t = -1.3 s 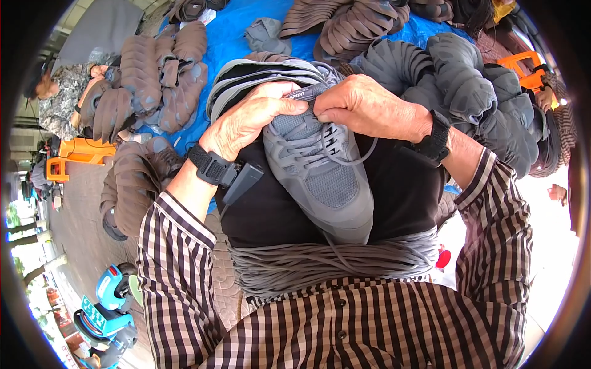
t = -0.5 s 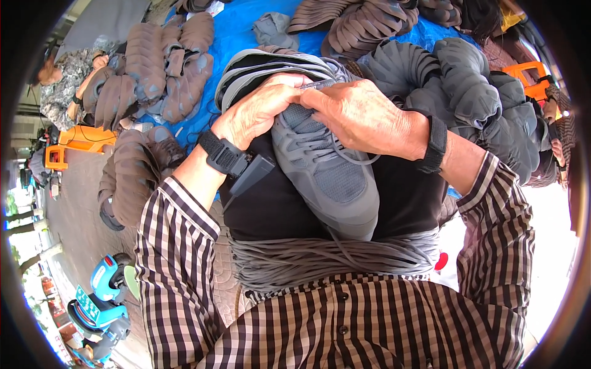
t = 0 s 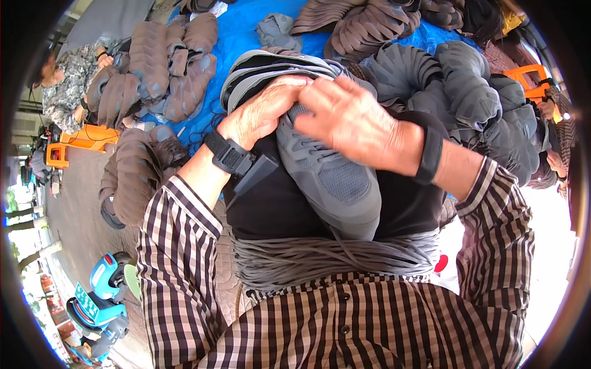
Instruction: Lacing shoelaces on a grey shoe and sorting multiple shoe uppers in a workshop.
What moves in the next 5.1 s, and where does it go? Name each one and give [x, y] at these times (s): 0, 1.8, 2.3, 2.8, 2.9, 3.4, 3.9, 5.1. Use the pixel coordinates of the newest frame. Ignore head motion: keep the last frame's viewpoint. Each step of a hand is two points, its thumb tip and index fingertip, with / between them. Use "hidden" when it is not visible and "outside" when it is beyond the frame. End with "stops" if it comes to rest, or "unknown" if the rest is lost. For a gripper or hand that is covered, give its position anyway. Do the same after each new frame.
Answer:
grey shoe upper: [329, 164] [326, 155] [328, 155] [324, 155] [322, 155] [330, 153] [332, 153] [329, 148]
grey shoelace: [316, 148] [314, 132] [322, 128] [316, 129] [314, 129] [321, 128] [324, 124] [323, 122]
left hand: [303, 108]/[320, 95] [202, 168]/[196, 170] [265, 152]/[262, 143] [271, 145]/[270, 152] [261, 144]/[260, 139] [242, 143]/[249, 131] [222, 156]/[220, 152] [187, 186]/[185, 186]
right hand: [316, 137]/[314, 128] [355, 92]/[349, 91] [351, 118]/[343, 107] [338, 118]/[339, 121] [337, 119]/[340, 121] [345, 107]/[343, 108] [399, 102]/[396, 98] [406, 114]/[397, 103]

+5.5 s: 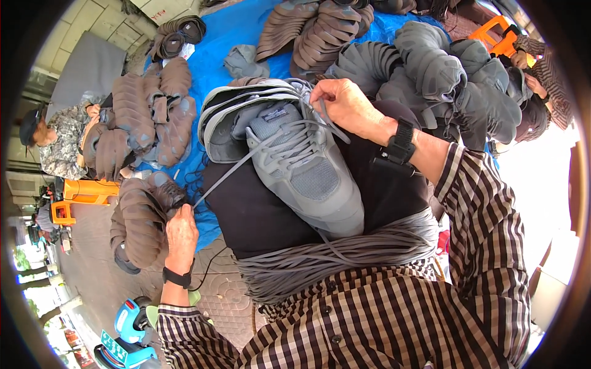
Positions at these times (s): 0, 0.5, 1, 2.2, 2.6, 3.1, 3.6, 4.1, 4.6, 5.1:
grey shoelace: [291, 138] [294, 140] [292, 139] [289, 146] [292, 155] [296, 153] [297, 140] [296, 138] [294, 142] [299, 142]
left hand: [189, 214]/[189, 213] [188, 210]/[187, 205] [232, 168]/[230, 163] [247, 148]/[249, 153] [256, 144]/[257, 150] [256, 150]/[257, 140] [253, 151]/[260, 136] [275, 108]/[287, 105] [300, 118]/[304, 119] [277, 126]/[281, 115]
right hand: [317, 106]/[313, 106] [326, 104]/[318, 103] [322, 108]/[313, 104] [300, 103]/[290, 101] [271, 132]/[269, 130] [290, 124]/[288, 120] [375, 49]/[376, 50] [351, 54]/[337, 42] [319, 115]/[302, 112] [325, 106]/[308, 98]

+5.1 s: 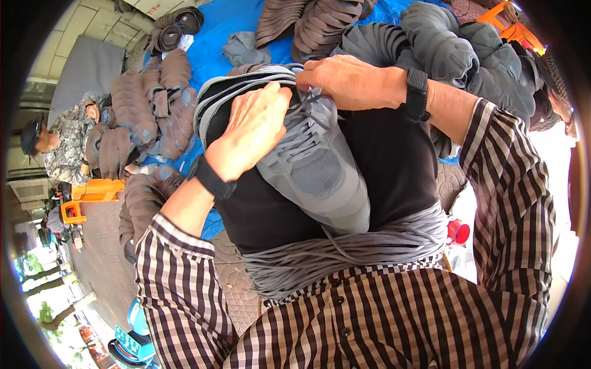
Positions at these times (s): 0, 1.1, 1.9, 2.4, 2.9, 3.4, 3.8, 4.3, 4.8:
grey shoe upper: [307, 155] [304, 154] [305, 155] [306, 153] [308, 151] [292, 160] [306, 150] [296, 165] [292, 167]
grey shoelace: [299, 133] [285, 129] [283, 129] [283, 132] [285, 137] [259, 147] [282, 133] [281, 136] [274, 132]
left hand: [274, 117]/[278, 105] [180, 109]/[184, 111] [201, 111]/[207, 111] [210, 99]/[217, 102] [188, 99]/[207, 100] [150, 140]/[168, 145] [148, 95]/[166, 97] [163, 71]/[177, 75] [209, 33]/[211, 51]
right hand: [325, 93]/[307, 85] [319, 100]/[303, 98] [308, 99]/[297, 94] [318, 101]/[312, 99] [308, 102]/[305, 91] [335, 103]/[333, 98] [301, 95]/[292, 90] [257, 54]/[260, 66] [235, 32]/[240, 41]

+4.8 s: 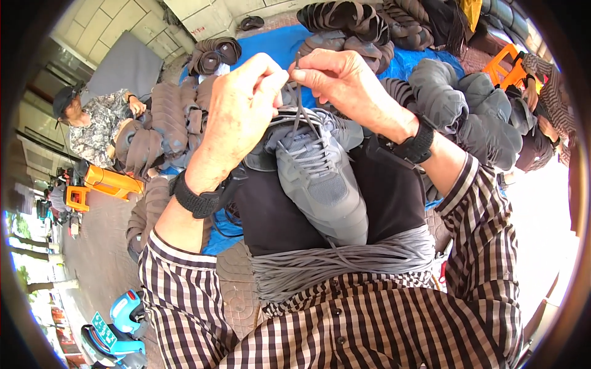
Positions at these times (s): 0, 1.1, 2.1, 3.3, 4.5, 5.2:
grey shoe upper: [317, 173] [322, 191] [319, 173] [317, 171] [315, 179] [316, 174]
grey shoelace: [308, 148] [318, 181] [303, 158] [308, 150] stops
left hand: [280, 73]/[277, 85] [291, 158]/[284, 137] [292, 157]/[289, 135] [293, 156]/[290, 157] [296, 152]/[291, 151] [304, 139]/[302, 140]
right hand: [295, 76]/[295, 83] [229, 141]/[247, 137] [245, 88]/[268, 85] [273, 65]/[299, 74] [283, 82]/[323, 91] [264, 87]/[299, 83]

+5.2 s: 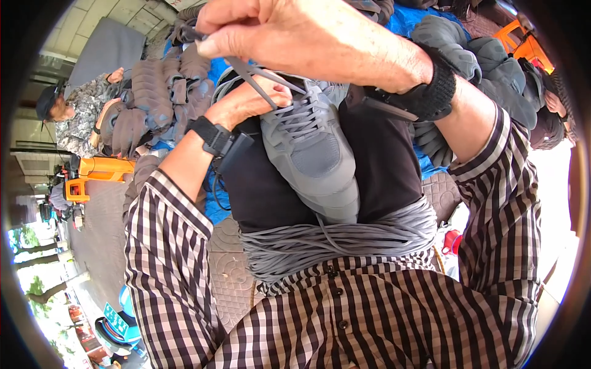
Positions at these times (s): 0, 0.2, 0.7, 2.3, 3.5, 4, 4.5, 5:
grey shoelace: [295, 114] [301, 115] [298, 128] [288, 112] [298, 116] [296, 124] [291, 117] [292, 118]
left hand: [291, 99]/[289, 100] [286, 96]/[289, 95] [290, 107]/[307, 99] [283, 31]/[298, 43] [287, 74]/[284, 70] [283, 81]/[287, 88] [280, 96]/[281, 93] [278, 100]/[274, 95]
right hand: [211, 39]/[259, 27] [216, 50]/[238, 42] [170, 79]/[200, 66] [249, 10]/[273, 20] [326, 37]/[333, 43] [306, 112]/[304, 104] [297, 105]/[287, 97] [288, 97]/[285, 89]

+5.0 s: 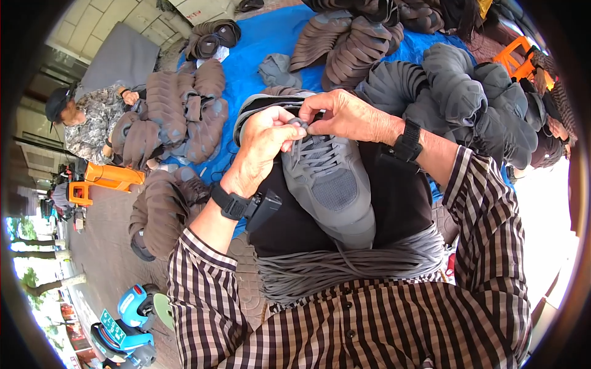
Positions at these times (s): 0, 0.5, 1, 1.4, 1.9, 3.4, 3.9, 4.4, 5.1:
grey shoe upper: [325, 173] [329, 174] [327, 176] [327, 176] [329, 176] [330, 176] [321, 168] [309, 151] hidden
grey shoelace: [314, 148] [317, 149] [317, 151] [317, 153] [318, 150] [318, 144] [317, 144] [307, 128] hidden
stack of grey shoe uppers: [263, 103] [263, 103] [263, 103] [263, 103] [263, 103] [263, 103] [263, 103] [278, 98] [288, 111]
left hand: [303, 130]/[299, 125] [300, 122]/[301, 110] [302, 122]/[302, 113] [301, 123]/[302, 116] [302, 120]/[301, 112] [300, 125]/[295, 123] [261, 137]/[255, 103] [256, 104]/[252, 89] [261, 130]/[272, 89]
right hand: [312, 128]/[309, 119] [311, 126]/[315, 122] [314, 122]/[316, 122] [312, 125]/[313, 123] [313, 124]/[307, 117] [317, 109]/[318, 105] [375, 185]/[354, 167] [348, 161]/[331, 140] [298, 131]/[297, 117]

